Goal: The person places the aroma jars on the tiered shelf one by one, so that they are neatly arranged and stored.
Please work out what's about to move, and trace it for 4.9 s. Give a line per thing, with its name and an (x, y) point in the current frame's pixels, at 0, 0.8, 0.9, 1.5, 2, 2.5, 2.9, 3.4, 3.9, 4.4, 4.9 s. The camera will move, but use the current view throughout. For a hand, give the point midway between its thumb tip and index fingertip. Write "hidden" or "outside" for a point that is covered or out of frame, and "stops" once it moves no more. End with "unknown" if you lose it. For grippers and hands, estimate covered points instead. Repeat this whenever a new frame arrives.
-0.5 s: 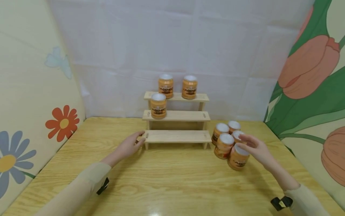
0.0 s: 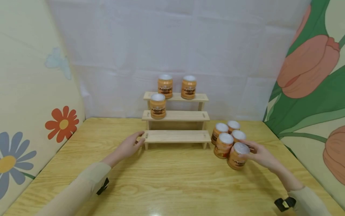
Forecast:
orange aroma jar with white lid: (238, 156) (237, 157) (237, 157) (239, 154) (235, 138) (217, 126) (202, 116) (188, 108) (181, 108) (178, 108) (178, 108)
right hand: (227, 146) (228, 148) (228, 148) (230, 144) (226, 129) (208, 117) (193, 107) (179, 99) (171, 99) stops

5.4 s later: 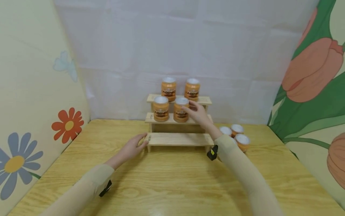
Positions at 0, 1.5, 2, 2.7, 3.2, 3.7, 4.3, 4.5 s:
right hand: (174, 103) (211, 131) (213, 138) (212, 140) (211, 142) (211, 144) (210, 146) (208, 146)

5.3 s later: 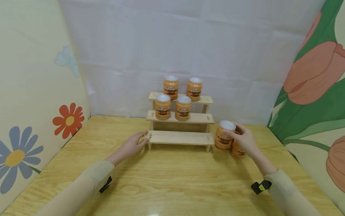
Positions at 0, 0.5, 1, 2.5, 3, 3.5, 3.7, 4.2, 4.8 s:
orange aroma jar with white lid: (224, 135) (217, 119) (210, 112) (203, 110) stops
right hand: (214, 126) (207, 110) (199, 102) (195, 101) (195, 102) (201, 107) (207, 110) (218, 122) (228, 132)

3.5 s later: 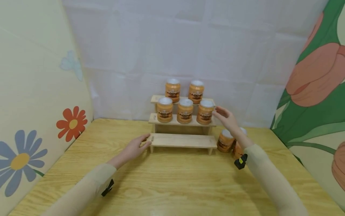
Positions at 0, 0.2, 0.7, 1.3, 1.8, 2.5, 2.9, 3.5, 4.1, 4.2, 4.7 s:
orange aroma jar with white lid: (240, 151) (240, 151) (240, 151) (240, 151) (240, 151) (243, 151) (241, 152) (237, 151) (222, 138) (218, 135) (197, 128)
right hand: (203, 109) (209, 112) (220, 124) (230, 134) (233, 138) (231, 143) (231, 144) (227, 142) (211, 130) (207, 128) (186, 122)

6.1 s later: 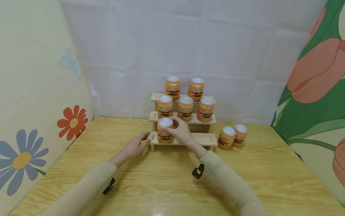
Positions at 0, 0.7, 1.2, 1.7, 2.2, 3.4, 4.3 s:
right hand: (154, 122) (154, 123) (153, 123) (154, 124) (156, 124) (198, 124) (215, 127)

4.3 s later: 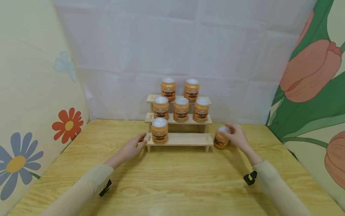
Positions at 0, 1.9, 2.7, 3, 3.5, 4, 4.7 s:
orange aroma jar with white lid: (222, 138) (222, 142) (223, 137) (216, 133) (199, 128) (184, 131) (180, 132)
right hand: (210, 127) (210, 134) (212, 128) (206, 125) (190, 119) (175, 122) (171, 124)

